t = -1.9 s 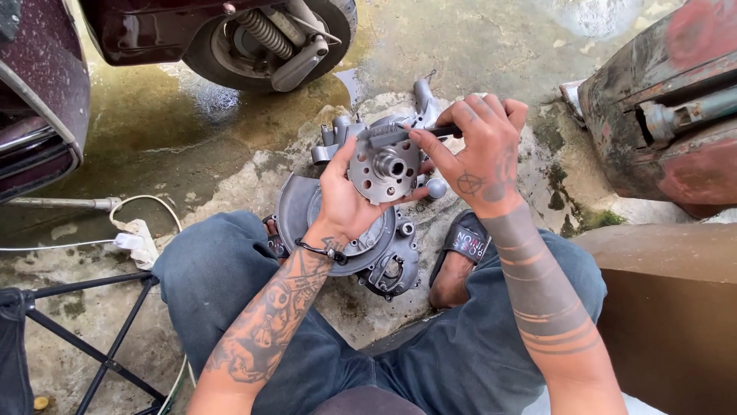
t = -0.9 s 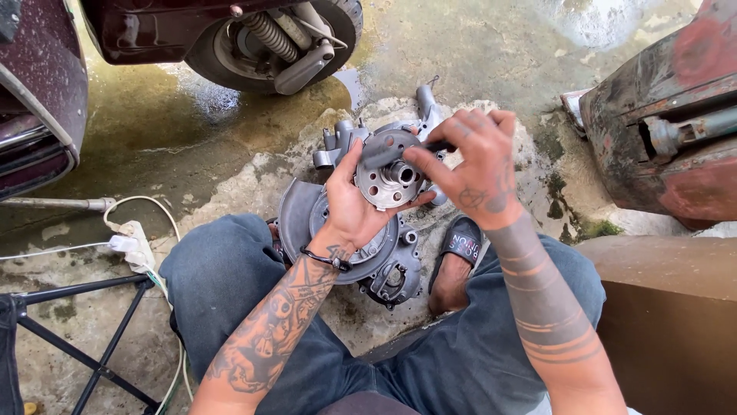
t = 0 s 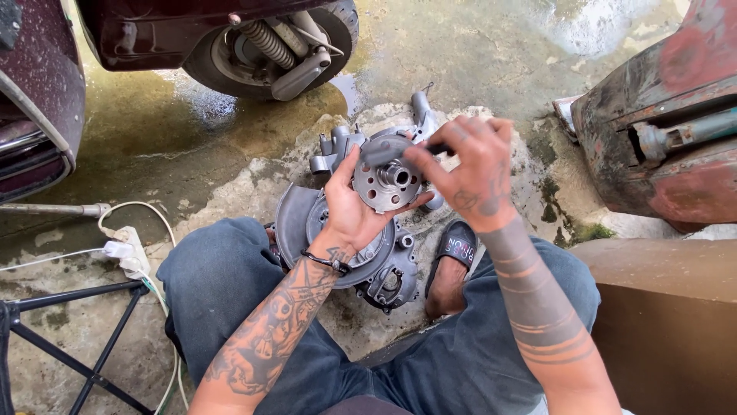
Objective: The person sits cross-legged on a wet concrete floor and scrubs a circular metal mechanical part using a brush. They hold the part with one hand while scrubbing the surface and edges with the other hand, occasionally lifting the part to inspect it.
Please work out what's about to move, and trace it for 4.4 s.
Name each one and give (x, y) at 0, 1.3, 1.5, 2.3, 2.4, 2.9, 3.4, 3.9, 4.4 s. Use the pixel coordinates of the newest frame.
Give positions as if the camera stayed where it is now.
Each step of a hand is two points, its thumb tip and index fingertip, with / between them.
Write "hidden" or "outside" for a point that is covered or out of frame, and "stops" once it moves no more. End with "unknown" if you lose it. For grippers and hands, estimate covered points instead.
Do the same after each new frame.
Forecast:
round perforated metal clutch plate: (388, 174) (382, 172) (383, 172) (381, 170) (383, 170) (382, 170) (374, 176) stops
small black-handled brush: (415, 151) (409, 154) (424, 137) (409, 154) (418, 143) (422, 143) (403, 153) (416, 141) (399, 157)
left hand: (355, 144)/(401, 141) (350, 142)/(395, 137) (352, 140)/(399, 137) (350, 140)/(394, 137) (352, 140)/(394, 137) (351, 143)/(396, 138) (343, 151)/(383, 147) (343, 147)/(388, 143) (341, 158)/(381, 151)
right hand: (402, 147)/(431, 148) (397, 146)/(423, 151) (415, 133)/(442, 136) (399, 144)/(423, 151) (401, 135)/(430, 146) (408, 138)/(438, 144) (393, 145)/(413, 152) (402, 136)/(430, 142) (388, 154)/(418, 154)

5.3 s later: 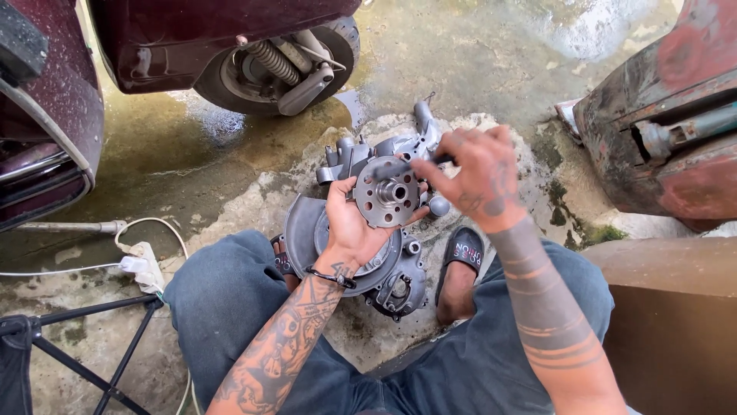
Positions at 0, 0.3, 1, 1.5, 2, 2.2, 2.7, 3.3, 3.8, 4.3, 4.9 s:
round perforated metal clutch plate: (387, 191) (390, 195) (392, 194) (393, 197) (398, 199) stops
small black-handled brush: (423, 164) (430, 159) (431, 159) (410, 182) (430, 166) (415, 182) (428, 170) (410, 188) (426, 171) (422, 178) (426, 169)
left hand: (355, 172)/(395, 157) (362, 175)/(405, 161) (360, 174)/(403, 155) (364, 173)/(402, 160) (367, 169)/(411, 166) (359, 176)/(402, 169) (369, 173)/(410, 169) (363, 179)/(400, 175) (370, 181)/(411, 174) (369, 178)/(405, 175) (370, 184)/(404, 176)
right hand: (406, 161)/(436, 162) (417, 158)/(451, 157) (418, 157)/(450, 159) (398, 179)/(427, 172) (419, 166)/(446, 163) (402, 180)/(428, 177) (412, 169)/(440, 167) (401, 187)/(428, 179) (413, 171)/(442, 168) (411, 175)/(437, 177) (414, 168)/(447, 165)

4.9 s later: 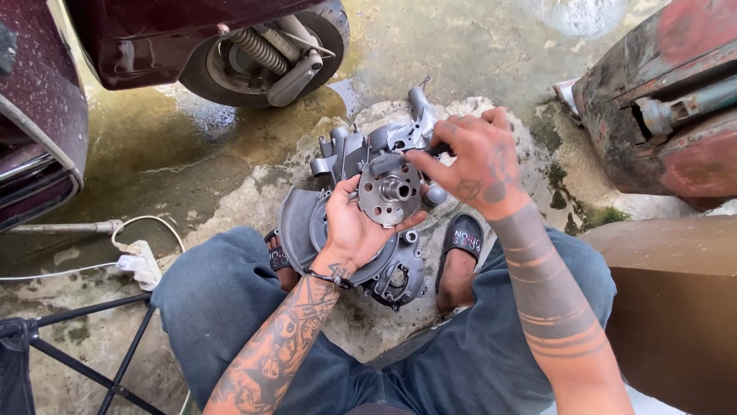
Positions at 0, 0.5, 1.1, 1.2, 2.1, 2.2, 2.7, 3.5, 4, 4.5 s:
small black-handled brush: (417, 154) (405, 169) (404, 166) (405, 165) (404, 172) (403, 174) (427, 153) (408, 168) (414, 159) (406, 174)
right hand: (404, 154)/(438, 149) (393, 164)/(420, 164) (391, 160)/(420, 164) (394, 163)/(422, 161) (390, 170)/(421, 166) (388, 174)/(416, 173) (414, 153)/(447, 152) (394, 160)/(424, 164) (402, 152)/(429, 156) (393, 178)/(421, 171)

